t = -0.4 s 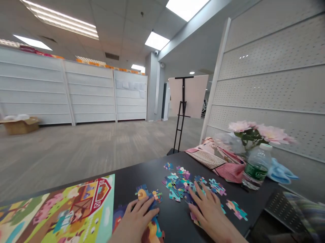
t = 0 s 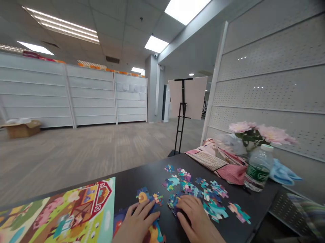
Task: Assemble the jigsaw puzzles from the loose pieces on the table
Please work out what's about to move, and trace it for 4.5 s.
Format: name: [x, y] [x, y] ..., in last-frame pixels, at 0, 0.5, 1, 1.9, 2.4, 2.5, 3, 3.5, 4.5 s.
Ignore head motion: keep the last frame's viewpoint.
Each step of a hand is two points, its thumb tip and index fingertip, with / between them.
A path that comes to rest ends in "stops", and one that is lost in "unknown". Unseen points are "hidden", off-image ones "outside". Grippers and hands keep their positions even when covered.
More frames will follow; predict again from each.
lilac puzzle piece with circle: [196, 219] [197, 218] [197, 217] [197, 217] [197, 217] [197, 217] [197, 217] [210, 219] hidden
left hand: [149, 238]/[160, 215] outside/[160, 215] outside/[160, 216] outside/[161, 214] outside/[162, 216] outside/[162, 216] outside/[168, 217] outside/[140, 216] outside/[142, 222]
right hand: [178, 213]/[173, 208] [181, 220]/[181, 198] [186, 189]/[188, 187] outside outside outside [208, 241]/[201, 224] [213, 227]/[214, 222] [200, 208]/[195, 202]

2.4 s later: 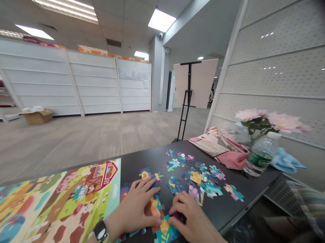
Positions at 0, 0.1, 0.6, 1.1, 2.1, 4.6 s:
lilac puzzle piece with circle: [194, 193] [194, 193] [194, 193] [207, 196] hidden hidden
left hand: [161, 226]/[162, 191] [159, 226]/[162, 191] [166, 236]/[168, 191] [131, 221]/[144, 189] [136, 224]/[145, 194] [138, 220]/[145, 193]
right hand: [170, 220]/[170, 217] [171, 218]/[171, 213] [203, 212]/[198, 199] [209, 203]/[210, 199] [198, 187]/[194, 182] [223, 169]/[223, 167]

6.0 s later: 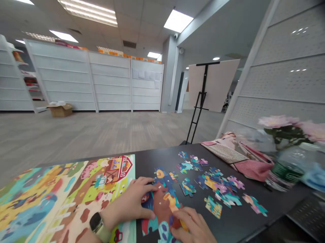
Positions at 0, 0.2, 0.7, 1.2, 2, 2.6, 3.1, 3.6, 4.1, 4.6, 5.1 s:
pink and teal puzzle piece: [255, 205] [255, 205] [263, 212] [254, 201] [235, 200] [235, 200] [235, 200] hidden hidden hidden hidden
light turquoise puzzle piece: [187, 166] [187, 166] [187, 166] [187, 166] [187, 166] [187, 166] [187, 166] [187, 166] [190, 168] [189, 161] [187, 159]
left hand: [152, 221]/[160, 191] [151, 216]/[158, 192] [149, 214]/[157, 192] [153, 222]/[159, 191] [151, 221]/[161, 192] [152, 219]/[160, 192] [147, 220]/[157, 189] [151, 218]/[157, 189] [148, 222]/[157, 189] [144, 219]/[157, 190] [146, 220]/[157, 189]
right hand: [175, 239]/[168, 232] [188, 238]/[180, 217] [263, 214]/[262, 207] [257, 205]/[258, 197] [193, 169]/[180, 158] [187, 173]/[179, 166] [191, 172]/[182, 169] [199, 164]/[192, 158] [195, 168]/[188, 161] [191, 161]/[192, 160] [189, 161]/[192, 160]

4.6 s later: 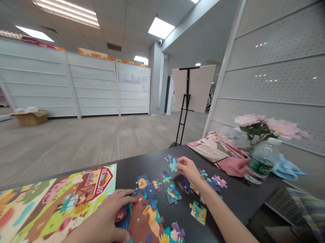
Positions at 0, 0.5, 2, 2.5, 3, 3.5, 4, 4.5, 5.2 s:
light turquoise puzzle piece: [174, 165] [171, 163] [169, 210] [172, 208] [182, 214] [184, 218] [185, 217] [181, 212] [181, 212]
right hand: [176, 165]/[177, 163] [173, 164]/[176, 163] [170, 210]/[166, 203] [170, 203]/[169, 201] [181, 205]/[179, 207] [186, 211]/[183, 210] [193, 225]/[186, 215] [201, 202]/[191, 199] [204, 199]/[197, 185]

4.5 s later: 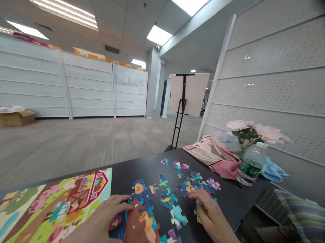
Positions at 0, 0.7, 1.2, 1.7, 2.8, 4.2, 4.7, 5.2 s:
dark blue puzzle piece: [182, 189] [182, 189] [182, 189] [182, 189] [182, 189] [182, 189] [182, 189] [175, 192]
orange-yellow puzzle piece: [189, 187] [191, 190] [191, 192] [192, 192] [190, 195] hidden [201, 190] [201, 190]
right hand: [197, 206]/[188, 203] [200, 203]/[193, 189] [196, 198]/[192, 190] [196, 199]/[192, 189] [194, 201]/[192, 189] [212, 172]/[208, 172] [215, 188]/[212, 183] [219, 196]/[208, 184]

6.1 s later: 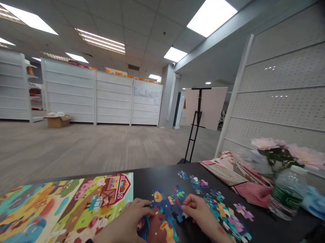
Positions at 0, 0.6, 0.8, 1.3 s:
right hand: [181, 206]/[185, 208] [187, 203]/[180, 207] [213, 210]/[205, 207] [213, 219]/[207, 216]

